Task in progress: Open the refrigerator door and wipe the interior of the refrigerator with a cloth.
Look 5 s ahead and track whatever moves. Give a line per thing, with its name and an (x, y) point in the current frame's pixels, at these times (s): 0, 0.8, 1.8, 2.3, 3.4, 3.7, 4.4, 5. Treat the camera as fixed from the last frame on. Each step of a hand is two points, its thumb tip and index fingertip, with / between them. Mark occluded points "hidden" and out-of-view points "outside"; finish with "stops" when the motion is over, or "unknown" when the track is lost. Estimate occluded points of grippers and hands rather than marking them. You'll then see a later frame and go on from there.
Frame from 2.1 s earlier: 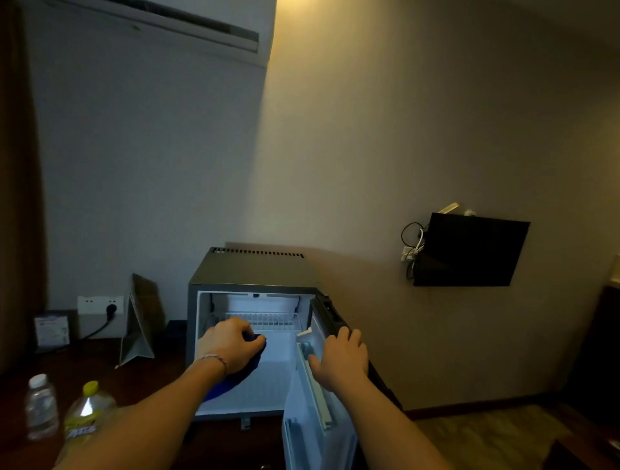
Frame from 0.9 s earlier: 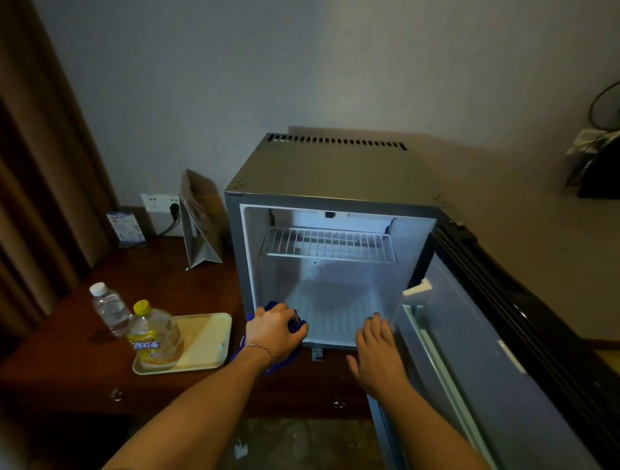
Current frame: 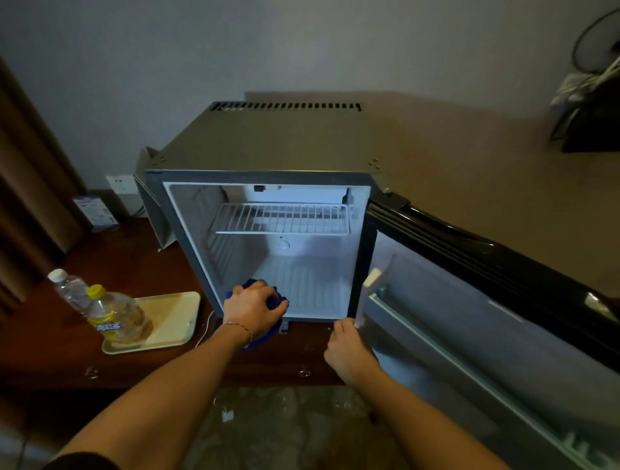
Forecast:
mini refrigerator door: (489, 344) (369, 337) stops
blue cloth: (258, 312) (251, 305) (267, 300) (269, 301) (282, 254) (290, 288) (291, 284) (298, 300)
left hand: (287, 298)/(275, 303) (280, 292)/(267, 297) (272, 284)/(272, 269) (261, 292)/(260, 273) (292, 271)/(288, 258) (269, 303)/(264, 294) (265, 301)/(266, 284) (265, 303)/(266, 285)
right hand: (360, 364)/(350, 344) (299, 321)/(328, 344) (262, 302)/(271, 275) (256, 317)/(263, 292) (267, 268)/(278, 258) (268, 288)/(283, 284) (273, 288)/(281, 275) (284, 305)/(296, 292)

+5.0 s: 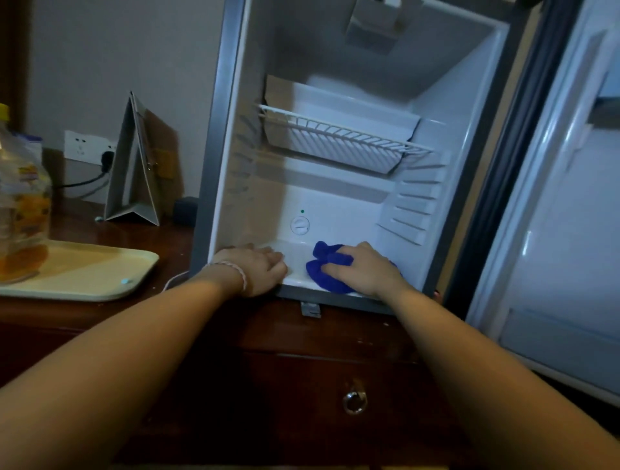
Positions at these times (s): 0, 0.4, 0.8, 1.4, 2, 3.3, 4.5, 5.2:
blue cloth: (339, 267) (344, 269) (337, 251) (351, 276) (343, 255) (270, 240) (287, 243) (286, 248)
left hand: (288, 263)/(283, 251) (289, 263)/(280, 259) (292, 265)/(279, 259) (295, 263)/(282, 259) (255, 275)/(247, 263) (230, 116)/(230, 153) (231, 119)/(224, 157) (232, 118)/(227, 159)
right hand: (321, 266)/(331, 264) (323, 264)/(335, 255) (318, 246)/(329, 242) (329, 271)/(338, 259) (314, 248)/(330, 244) (231, 230)/(245, 226) (251, 237)/(273, 250) (258, 244)/(275, 252)

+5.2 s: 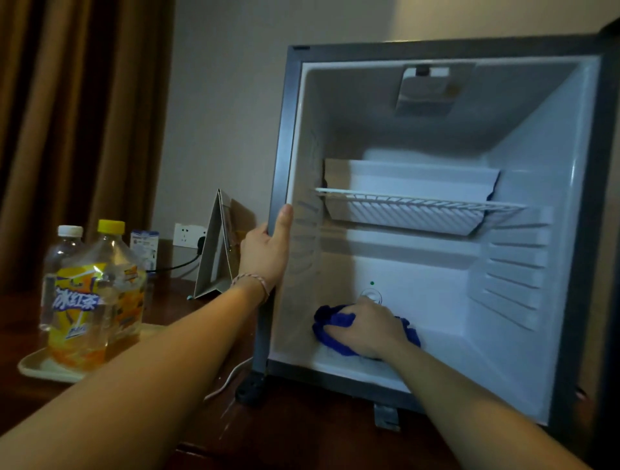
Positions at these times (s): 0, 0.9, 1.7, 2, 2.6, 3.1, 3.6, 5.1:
blue cloth: (354, 329) (344, 317) (307, 320) (311, 321) (310, 311) (315, 299) (312, 330) (333, 311)
left hand: (288, 206)/(287, 242) (288, 207)/(287, 242) (296, 206)/(305, 231) (293, 206)/(306, 229) (289, 209)/(298, 239) (287, 210)/(289, 240) (288, 209)/(287, 244) (288, 212)/(283, 247)
right hand: (323, 326)/(343, 333) (310, 312)/(331, 313) (287, 303)/(301, 309) (294, 313)/(302, 308) (297, 295)/(305, 303) (310, 279)/(316, 289) (293, 321)/(303, 322) (307, 327)/(323, 308)

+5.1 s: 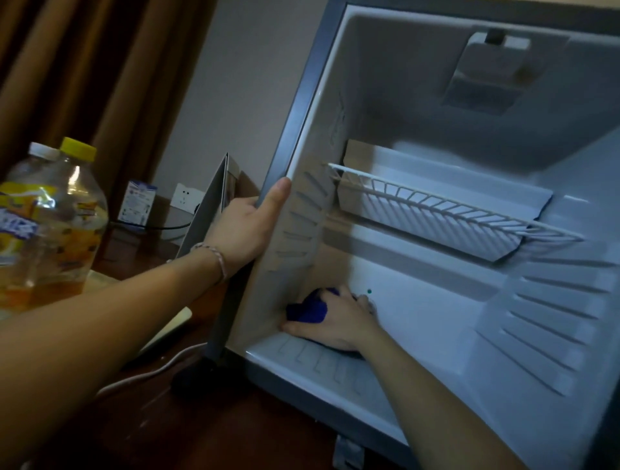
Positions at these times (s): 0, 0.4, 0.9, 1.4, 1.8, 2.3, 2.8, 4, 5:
blue cloth: (318, 312) (318, 313) (343, 275) (352, 282) (369, 289) (400, 300) (357, 281) (374, 288) (383, 294)
left hand: (290, 180)/(277, 224) (289, 181)/(276, 230) (286, 182)/(269, 227) (288, 189)/(270, 227) (285, 188)/(267, 227) (287, 189)/(265, 228) (285, 189)/(264, 229) stops
right hand: (283, 323)/(308, 306) (301, 309)/(310, 315) (318, 273)/(330, 258) (329, 297)/(333, 273) (338, 294)/(352, 287) (374, 310)/(383, 294) (333, 304)/(334, 279) (344, 308)/(352, 282) (350, 313)/(358, 283)

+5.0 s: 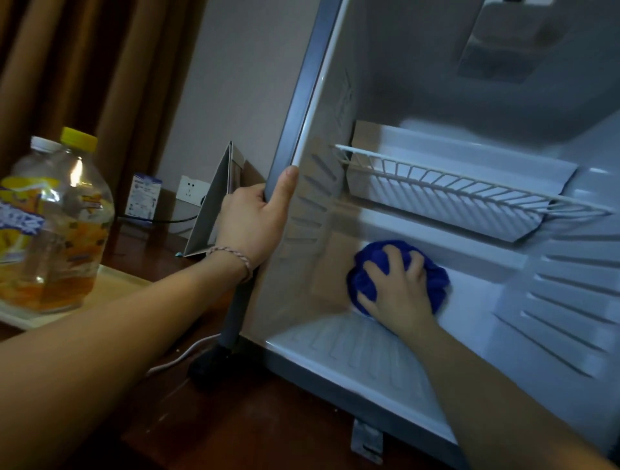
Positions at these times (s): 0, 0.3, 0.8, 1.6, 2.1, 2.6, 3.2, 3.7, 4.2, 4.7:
blue cloth: (397, 279) (363, 270) (422, 290) (370, 221) (411, 235) (470, 254) (371, 219) (473, 249) (438, 239) (398, 230)
left hand: (292, 169)/(271, 218) (293, 171)/(267, 220) (292, 171)/(264, 221) (293, 173)/(270, 219) (291, 171)/(265, 221) (296, 167)/(286, 207) (294, 172)/(277, 214) (290, 169)/(276, 220) stops
right hand: (363, 299)/(370, 269) (337, 291)/(334, 261) (388, 307)/(398, 282) (336, 226)/(343, 195) (375, 244)/(380, 214) (431, 272)/(441, 244) (335, 230)/(338, 199) (434, 271)/(439, 233) (401, 271)/(408, 239) (367, 246)/(368, 213)

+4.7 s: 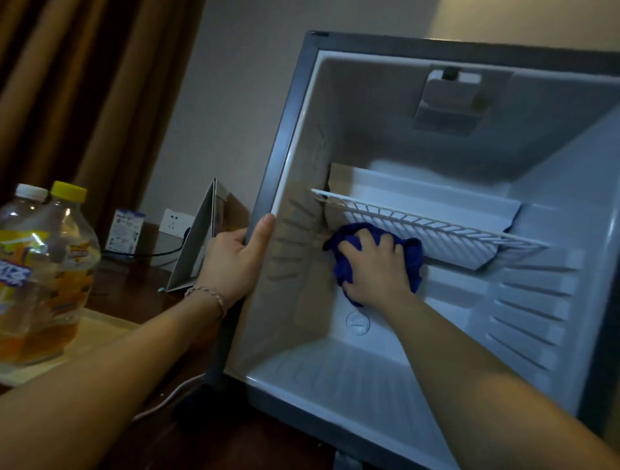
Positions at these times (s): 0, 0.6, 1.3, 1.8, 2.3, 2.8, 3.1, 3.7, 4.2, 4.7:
blue cloth: (374, 262) (324, 289) (273, 320) (302, 311) (283, 319) (281, 318) (292, 293) (292, 303) (303, 308) (288, 296)
right hand: (346, 278)/(346, 247) (315, 284)/(323, 251) (261, 321)/(269, 281) (291, 299)/(299, 274) (263, 309)/(286, 276) (268, 303)/(283, 280) (277, 276)/(290, 252) (275, 290)/(283, 265) (292, 277)/(300, 265) (270, 280)/(278, 254)

